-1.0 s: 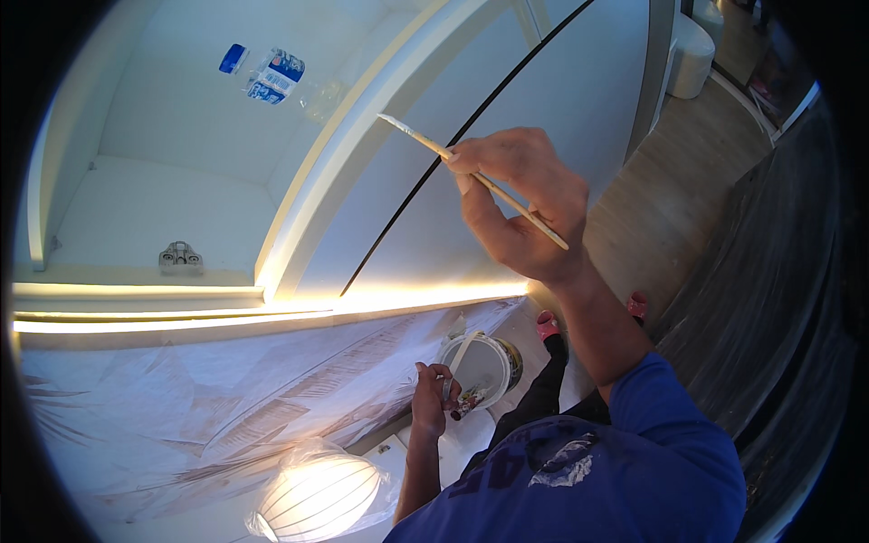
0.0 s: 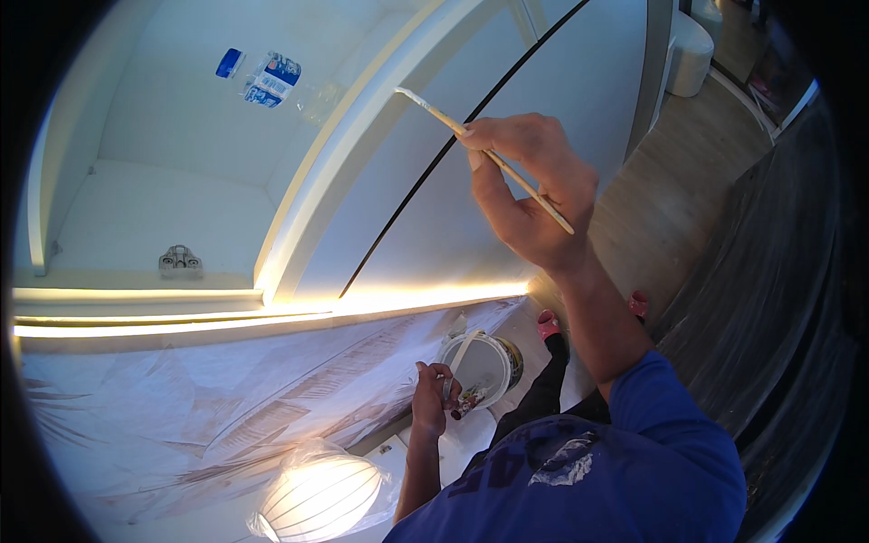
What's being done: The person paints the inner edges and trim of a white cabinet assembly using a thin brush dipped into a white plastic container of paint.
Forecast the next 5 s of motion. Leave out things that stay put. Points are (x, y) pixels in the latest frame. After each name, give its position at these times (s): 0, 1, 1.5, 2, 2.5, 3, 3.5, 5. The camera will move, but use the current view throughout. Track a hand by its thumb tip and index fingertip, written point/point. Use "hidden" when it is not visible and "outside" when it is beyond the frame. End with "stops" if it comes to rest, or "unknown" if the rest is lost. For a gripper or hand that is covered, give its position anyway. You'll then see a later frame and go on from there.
thin wooden paintbrush: (487, 153) (488, 151) (496, 140) (484, 157) (487, 148) (476, 164) (500, 139) (489, 145)
right hand: (483, 156)/(475, 144) (485, 151)/(477, 141) (489, 145)/(485, 131) (486, 154)/(470, 140) (490, 148)/(478, 135) (474, 162)/(467, 153) (490, 142)/(487, 129) (484, 147)/(478, 135)

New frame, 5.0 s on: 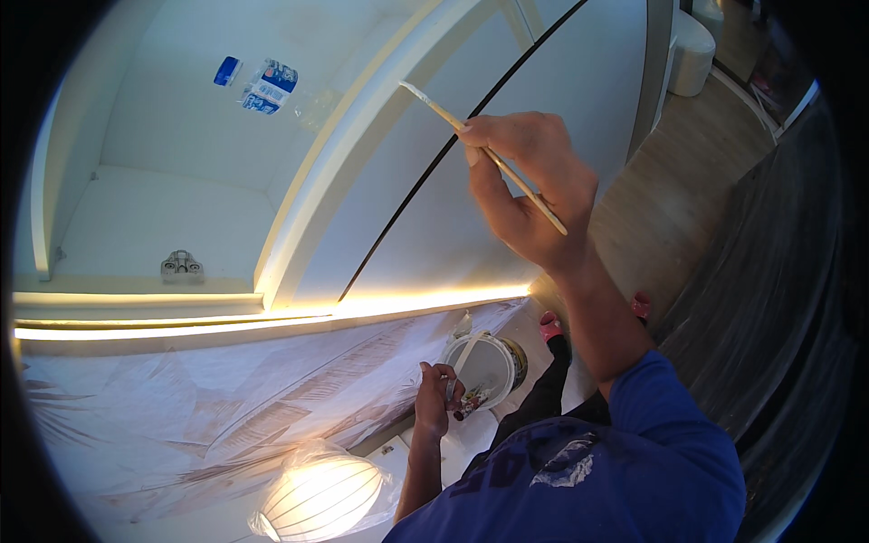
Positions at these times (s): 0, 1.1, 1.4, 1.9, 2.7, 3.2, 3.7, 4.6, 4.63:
thin wooden paintbrush: (486, 151) (442, 212) (461, 183) (491, 146) (534, 372) (529, 367) (501, 370) (519, 356) (520, 354)
white plastic paint bucket: hidden (483, 373) (484, 372) (484, 371) (531, 342) (520, 357) (492, 364) (516, 353) (516, 350)
right hand: (481, 153)/(474, 141) (449, 210)/(431, 203) (456, 185)/(449, 176) (486, 147)/(480, 135) (530, 374)/(523, 360) (530, 264)/(491, 207) (466, 127)/(440, 57) (555, 327)/(545, 313) (556, 339)/(543, 322)

